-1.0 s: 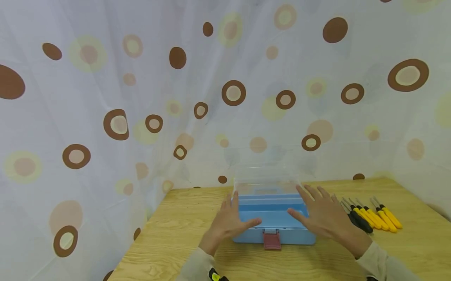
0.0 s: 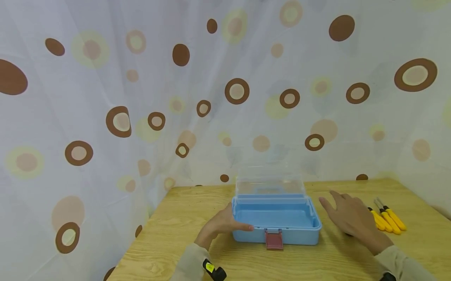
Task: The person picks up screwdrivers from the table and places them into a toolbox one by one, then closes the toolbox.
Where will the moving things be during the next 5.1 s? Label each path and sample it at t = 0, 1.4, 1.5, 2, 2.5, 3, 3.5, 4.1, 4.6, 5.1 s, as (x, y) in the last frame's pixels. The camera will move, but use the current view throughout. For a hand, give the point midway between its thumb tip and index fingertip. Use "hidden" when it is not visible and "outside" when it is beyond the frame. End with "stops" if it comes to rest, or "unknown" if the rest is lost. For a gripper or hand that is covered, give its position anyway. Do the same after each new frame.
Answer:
orange and black screwdriver: hidden (342, 212) (342, 212) (342, 211) (341, 202) (336, 196) (335, 191) (324, 187) (313, 190) (302, 194)
right hand: (326, 193) (345, 219) (345, 219) (345, 216) (345, 203) (341, 194) (340, 190) (329, 186) (320, 190) (310, 192)

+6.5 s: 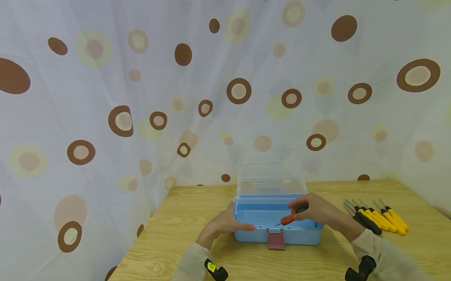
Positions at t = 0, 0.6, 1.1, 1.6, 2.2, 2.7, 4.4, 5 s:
right hand: (293, 211) (299, 200) (302, 197) (310, 194) (326, 193) (333, 195) (354, 214) unknown

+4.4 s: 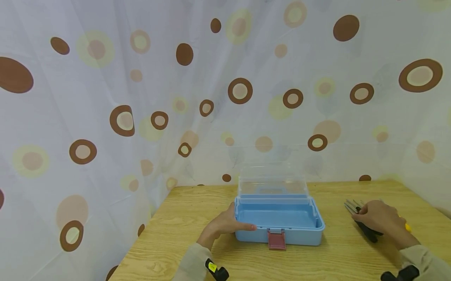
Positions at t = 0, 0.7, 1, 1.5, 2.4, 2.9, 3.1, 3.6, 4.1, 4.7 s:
black screwdriver: (364, 228) (361, 224) (359, 222) (357, 217) (355, 207) (354, 203) (352, 201) (350, 195) (342, 192) (326, 192)

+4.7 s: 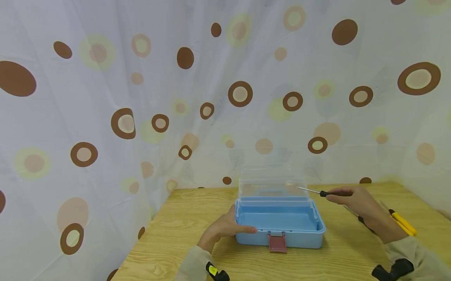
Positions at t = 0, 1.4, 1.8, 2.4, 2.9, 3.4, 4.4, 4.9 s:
black screwdriver: (326, 194) (300, 203) (295, 205) (292, 214) (290, 217) (292, 227) stops
right hand: (327, 194) (301, 202) (296, 205) (295, 212) (293, 214) (295, 206) (299, 201) (304, 199)

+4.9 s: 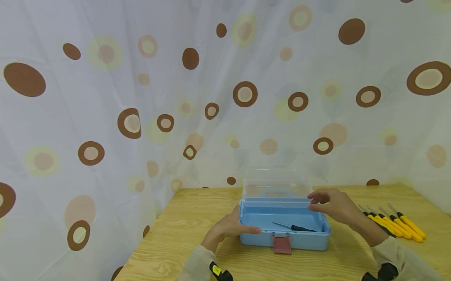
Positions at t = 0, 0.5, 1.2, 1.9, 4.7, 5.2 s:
right hand: (309, 201) (314, 201) (323, 200) (338, 201) unknown

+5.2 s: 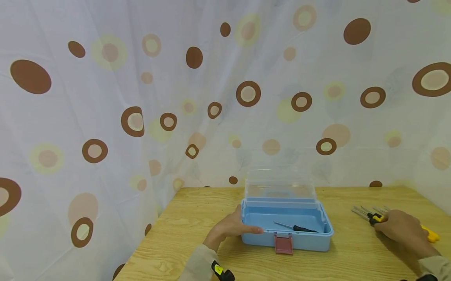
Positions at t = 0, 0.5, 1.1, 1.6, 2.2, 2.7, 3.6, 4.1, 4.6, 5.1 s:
black screwdriver: hidden hidden (366, 208) (359, 205) (345, 202) (332, 204) (310, 210) (304, 217) (287, 229) (287, 229)

